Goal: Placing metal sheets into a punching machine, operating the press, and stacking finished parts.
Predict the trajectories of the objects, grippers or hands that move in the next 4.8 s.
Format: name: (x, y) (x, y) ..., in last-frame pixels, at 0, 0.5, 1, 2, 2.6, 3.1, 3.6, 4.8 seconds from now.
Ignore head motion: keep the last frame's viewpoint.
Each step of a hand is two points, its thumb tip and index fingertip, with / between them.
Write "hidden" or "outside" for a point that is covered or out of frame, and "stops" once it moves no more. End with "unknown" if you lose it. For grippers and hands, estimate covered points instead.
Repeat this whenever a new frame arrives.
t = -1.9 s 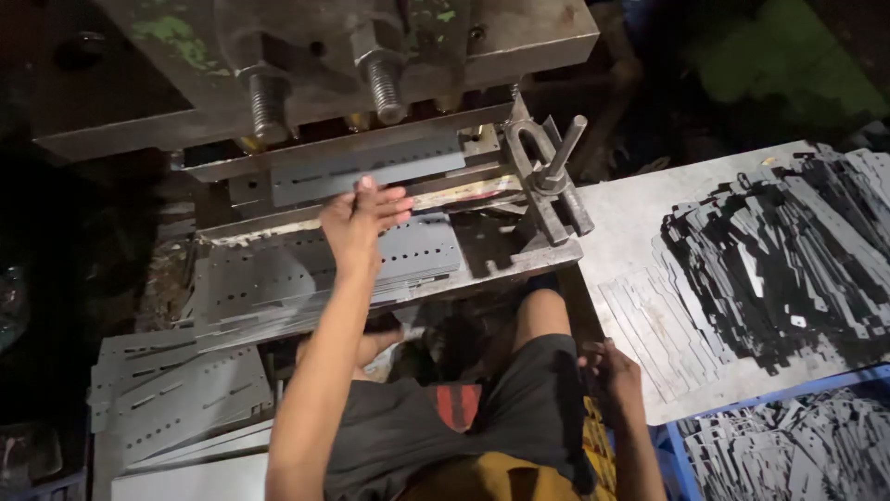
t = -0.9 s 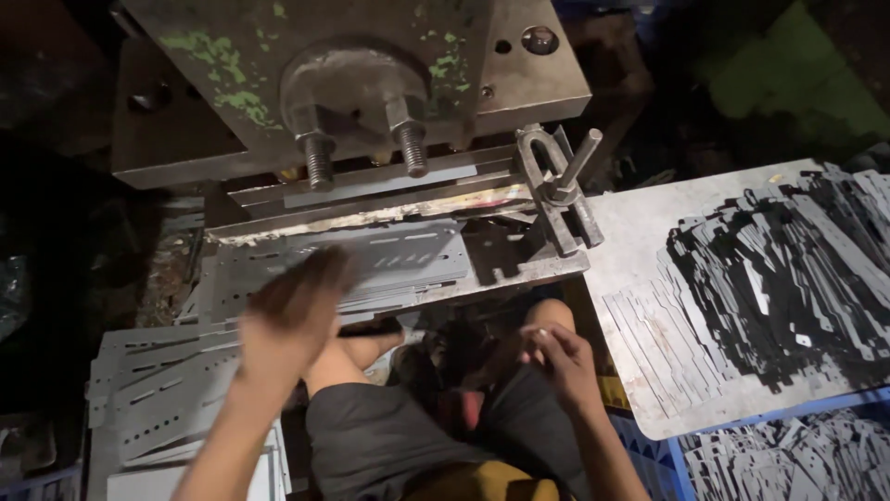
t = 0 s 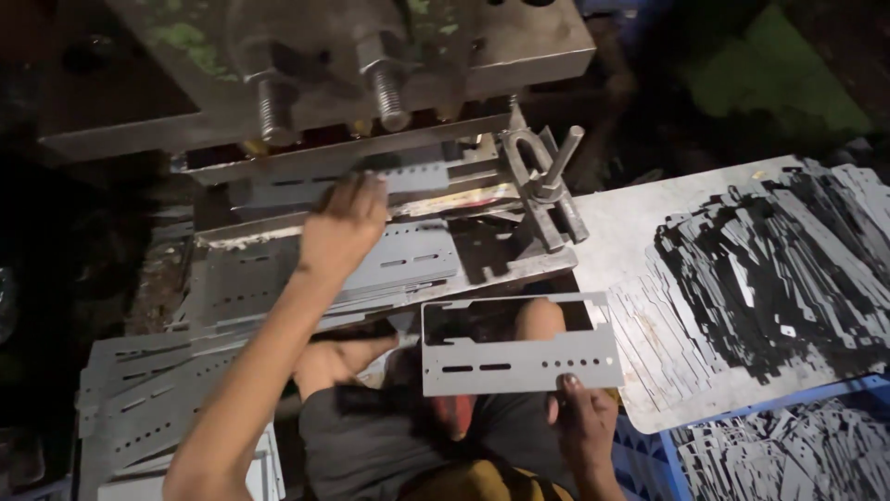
gray perforated metal sheet: (520, 344) (491, 350) (490, 374) (358, 174) (358, 174) (358, 174) (357, 185) (645, 330)
gray perforated metal sheet: (348, 181) (365, 172) (365, 172) (468, 356) (490, 387) (367, 314) (291, 297) (365, 181)
gray perforated metal sheet: (375, 259) (375, 259) (375, 259) (375, 259) (375, 259) (375, 259) hidden (353, 252)
left hand: (365, 204)/(372, 179) (421, 250)/(427, 220) (444, 364)/(473, 320) (338, 187)/(355, 198) (431, 361)/(466, 321) (323, 348)/(330, 307) (273, 341)/(266, 303) (362, 278)/(370, 245)
right hand: (575, 377)/(560, 388) (561, 364)/(546, 369) (517, 284)/(507, 301) (540, 354)/(529, 376) (517, 318)/(503, 333) (517, 267)/(506, 273) (431, 171)/(413, 192) (548, 332)/(538, 323)

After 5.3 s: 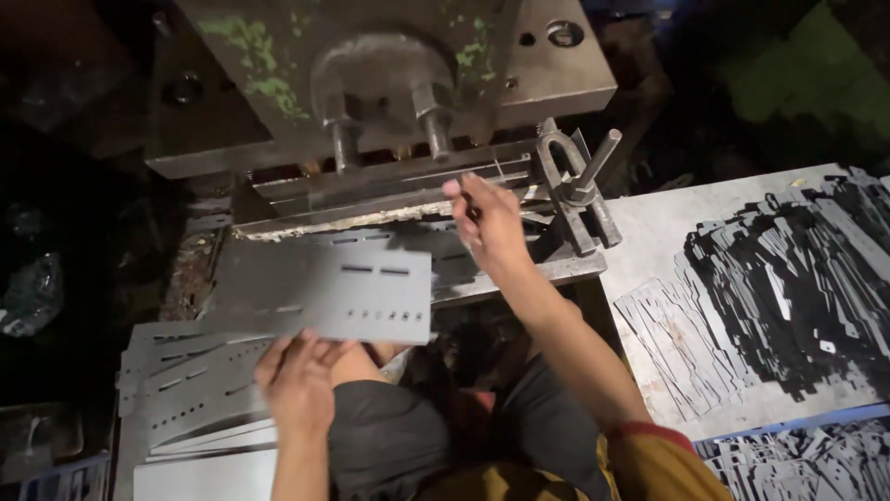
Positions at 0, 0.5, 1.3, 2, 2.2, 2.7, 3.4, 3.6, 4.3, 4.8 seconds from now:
gray perforated metal sheet: (403, 188) (736, 347) (668, 336) hidden hidden hidden hidden hidden hidden hidden
gray perforated metal sheet: (320, 289) (399, 176) (402, 171) (522, 368) (517, 372) (401, 320) (397, 177) (397, 177) (408, 182) (674, 327)
gray perforated metal sheet: hidden (404, 265) (280, 304) (403, 175) (403, 175) (403, 175) (473, 316) (488, 358) (355, 261) (399, 173)
left hand: (301, 344)/(292, 343) (398, 196)/(412, 202) (283, 353)/(277, 336) (437, 233)/(471, 250) (492, 331)/(518, 308) (365, 342)/(366, 303) (376, 205)/(390, 204) (410, 220)/(435, 231) (334, 298)/(331, 261) (403, 205)/(415, 210)
right hand: (468, 179)/(453, 193) (780, 417)/(742, 412) (456, 185)/(437, 195) (618, 371)/(586, 379) (585, 329)/(565, 343) (514, 254)/(497, 255) (545, 316)/(533, 341) (572, 355)/(554, 369) (482, 179)/(469, 198) (744, 400)/(715, 392)

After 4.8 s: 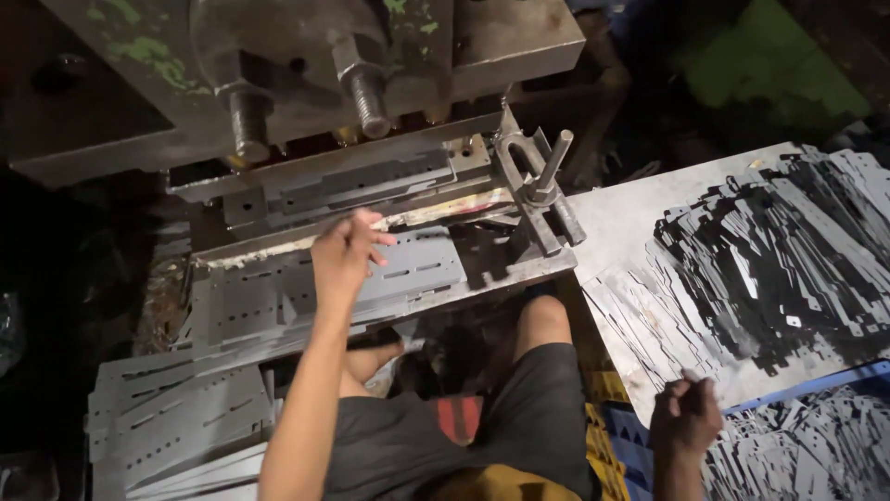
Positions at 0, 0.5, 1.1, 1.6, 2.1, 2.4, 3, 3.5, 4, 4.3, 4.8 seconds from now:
gray perforated metal sheet: (359, 181) (359, 181) (449, 270) (641, 323) stops
gray perforated metal sheet: (373, 274) (363, 251) (335, 239) (369, 184) (369, 184) (369, 184) (415, 245) (471, 368) (460, 361) (333, 303) (365, 178)
gray perforated metal sheet: hidden hidden hidden (381, 269) (381, 269) (362, 245) (273, 301) (371, 177) (371, 177) (370, 178) (460, 355)
left hand: (365, 217)/(379, 220) (357, 255)/(362, 236) (322, 283)/(324, 288) (415, 301)/(415, 270) (400, 286)/(398, 262) (366, 274)/(378, 242) (288, 343)/(287, 337) (401, 215)/(422, 226) (408, 358)/(438, 324) (310, 352)/(306, 308) (359, 210)/(373, 213)
right hand: (714, 382)/(687, 378) (541, 314)/(529, 306) (565, 258)/(535, 283) (675, 389)/(641, 382) (578, 343)/(559, 338) (538, 327)/(524, 320) (476, 274)/(482, 293) (543, 361)/(526, 368) (472, 280)/(454, 277) (427, 169)/(412, 191) (541, 348)/(539, 379)

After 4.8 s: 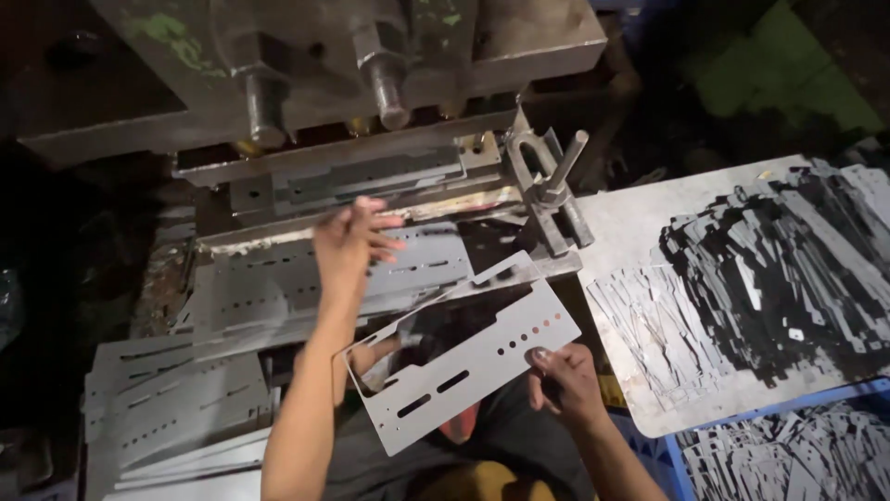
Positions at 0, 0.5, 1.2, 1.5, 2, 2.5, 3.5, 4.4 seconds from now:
gray perforated metal sheet: (367, 173) (367, 173) (698, 327) (653, 329) (653, 329) hidden hidden hidden
gray perforated metal sheet: (459, 355) (432, 335) (374, 172) (374, 172) (374, 172) (663, 294) (658, 328) (658, 328)
gray perforated metal sheet: (382, 267) (382, 267) (382, 267) (382, 267) (300, 297) (373, 193) (374, 176) (369, 170)
gray perforated metal sheet: hidden hidden hidden hidden hidden (385, 267) (385, 267) (373, 236)
left hand: (361, 204)/(376, 207) (371, 325)/(386, 284) (375, 216)/(379, 221) (399, 271)/(400, 235) (300, 343)/(283, 316) (369, 227)/(372, 233) (376, 190)/(395, 201) (384, 243)/(393, 221)
right hand: (540, 351)/(537, 382) (453, 232)/(437, 240) (763, 385)/(732, 394) (634, 379)/(613, 371) (452, 192)/(434, 187) (730, 366)/(697, 367) (762, 402)/(733, 398) (585, 341)/(571, 341)

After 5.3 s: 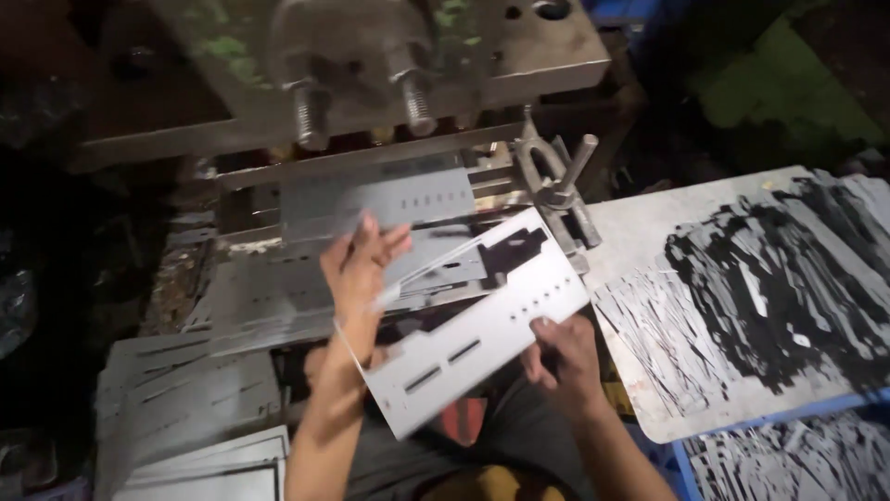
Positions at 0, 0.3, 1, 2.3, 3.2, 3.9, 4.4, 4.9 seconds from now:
gray perforated metal sheet: (462, 323) (492, 367) (399, 325) (389, 179) (401, 186) (664, 344) (664, 344) hidden
gray perforated metal sheet: (375, 203) (389, 177) (389, 177) (489, 366) (316, 287) (390, 182) (390, 182) (499, 285)
gray perforated metal sheet: hidden (402, 259) (402, 259) (402, 259) (402, 259) (402, 259) (355, 278) (374, 227)
left hand: (364, 222)/(377, 238) (424, 218)/(451, 236) (367, 355)/(372, 311) (455, 317)/(488, 325) (313, 329)/(303, 290) (407, 306)/(410, 256) (308, 329)/(303, 304) (364, 268)/(360, 248)
right hand: (544, 322)/(534, 357) (562, 370)/(545, 387) (520, 275)/(506, 273) (559, 343)/(530, 357) (448, 182)/(427, 200) (665, 402)/(643, 396) (495, 279)/(488, 273) (598, 304)/(571, 316)

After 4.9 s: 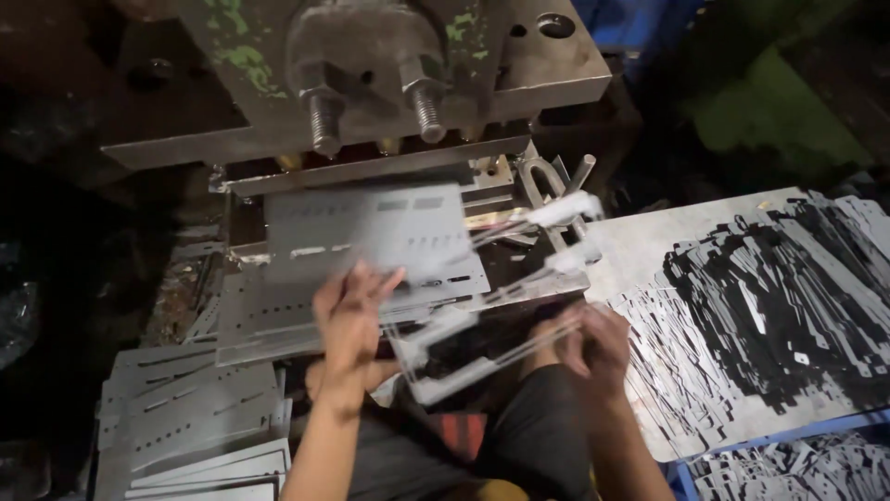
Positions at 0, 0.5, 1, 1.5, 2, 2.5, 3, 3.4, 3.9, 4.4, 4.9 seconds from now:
gray perforated metal sheet: (494, 299) (663, 356) stops
gray perforated metal sheet: (373, 244) (397, 194) (397, 194) (397, 194) (397, 194) (423, 242) (462, 355) (475, 365) (335, 272) (391, 196) (388, 189)
gray perforated metal sheet: hidden (408, 277) (408, 277) (408, 277) (376, 286) (330, 252) (392, 191) (392, 191) (405, 187) (484, 337) (474, 338)
left hand: (362, 283)/(358, 264) (420, 313)/(418, 262) (406, 307)/(417, 263) (451, 310)/(449, 259) (381, 312)/(361, 298) (301, 284)/(320, 268) (438, 294)/(463, 302) (423, 357)/(444, 327) (320, 306)/(315, 278) (383, 211)/(401, 217) (444, 314)/(468, 288)
right hand: (591, 318)/(565, 330) (666, 406)/(646, 400) (580, 362)/(567, 357) (550, 361)/(538, 354) (530, 338)/(521, 330) (474, 251)/(456, 282) (522, 322)/(500, 334) (497, 284)/(485, 296) (446, 185)/(426, 206) (543, 334)/(523, 363) (530, 301)/(513, 320)

